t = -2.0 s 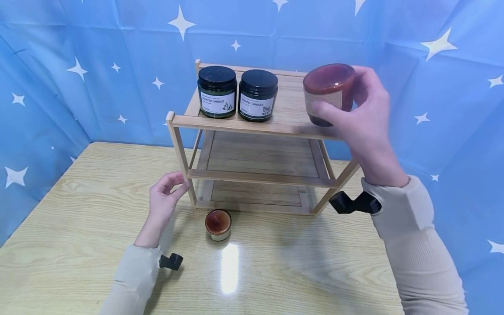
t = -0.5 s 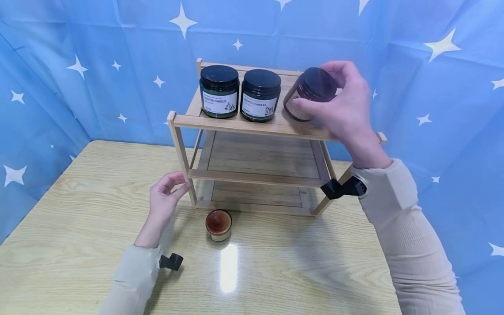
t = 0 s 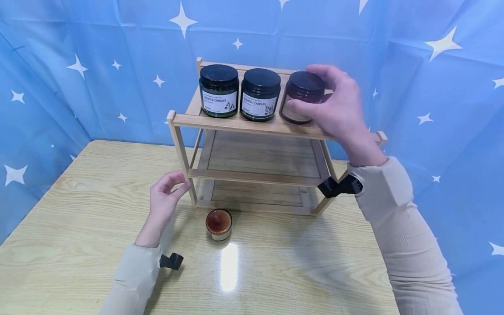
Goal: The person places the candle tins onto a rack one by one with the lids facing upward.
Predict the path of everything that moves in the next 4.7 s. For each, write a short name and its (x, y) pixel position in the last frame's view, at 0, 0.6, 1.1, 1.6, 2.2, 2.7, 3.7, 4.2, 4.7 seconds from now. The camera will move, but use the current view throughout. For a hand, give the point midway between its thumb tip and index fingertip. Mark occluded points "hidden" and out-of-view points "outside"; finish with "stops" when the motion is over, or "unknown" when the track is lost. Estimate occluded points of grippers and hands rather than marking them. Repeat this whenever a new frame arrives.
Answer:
right hand: (304, 86) (305, 88) (317, 92) (327, 109) (314, 146) (294, 173) (256, 205) (242, 216) (236, 220)

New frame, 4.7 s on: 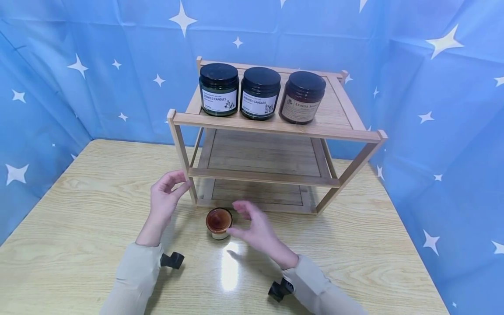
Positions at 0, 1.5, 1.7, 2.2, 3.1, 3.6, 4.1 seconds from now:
amber candle jar with black lid: (219, 223) (218, 224) (221, 224) (232, 219) (262, 209) (276, 211) (291, 211)
right hand: (236, 219) (225, 225) (228, 225) (239, 221) (268, 211) (283, 212) (298, 213)

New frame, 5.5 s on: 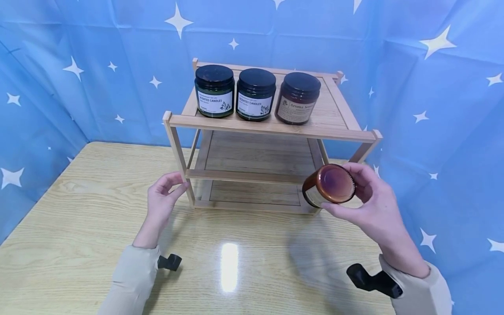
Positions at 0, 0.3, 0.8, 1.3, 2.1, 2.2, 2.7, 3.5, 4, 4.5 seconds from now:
amber candle jar with black lid: (328, 186) (343, 177) (358, 161) (380, 136) (379, 105) (382, 105) (358, 99) (339, 101) stops
right hand: (338, 189) (351, 180) (368, 164) (388, 136) (377, 104) (379, 104) (362, 97) (340, 91) (343, 91) unknown

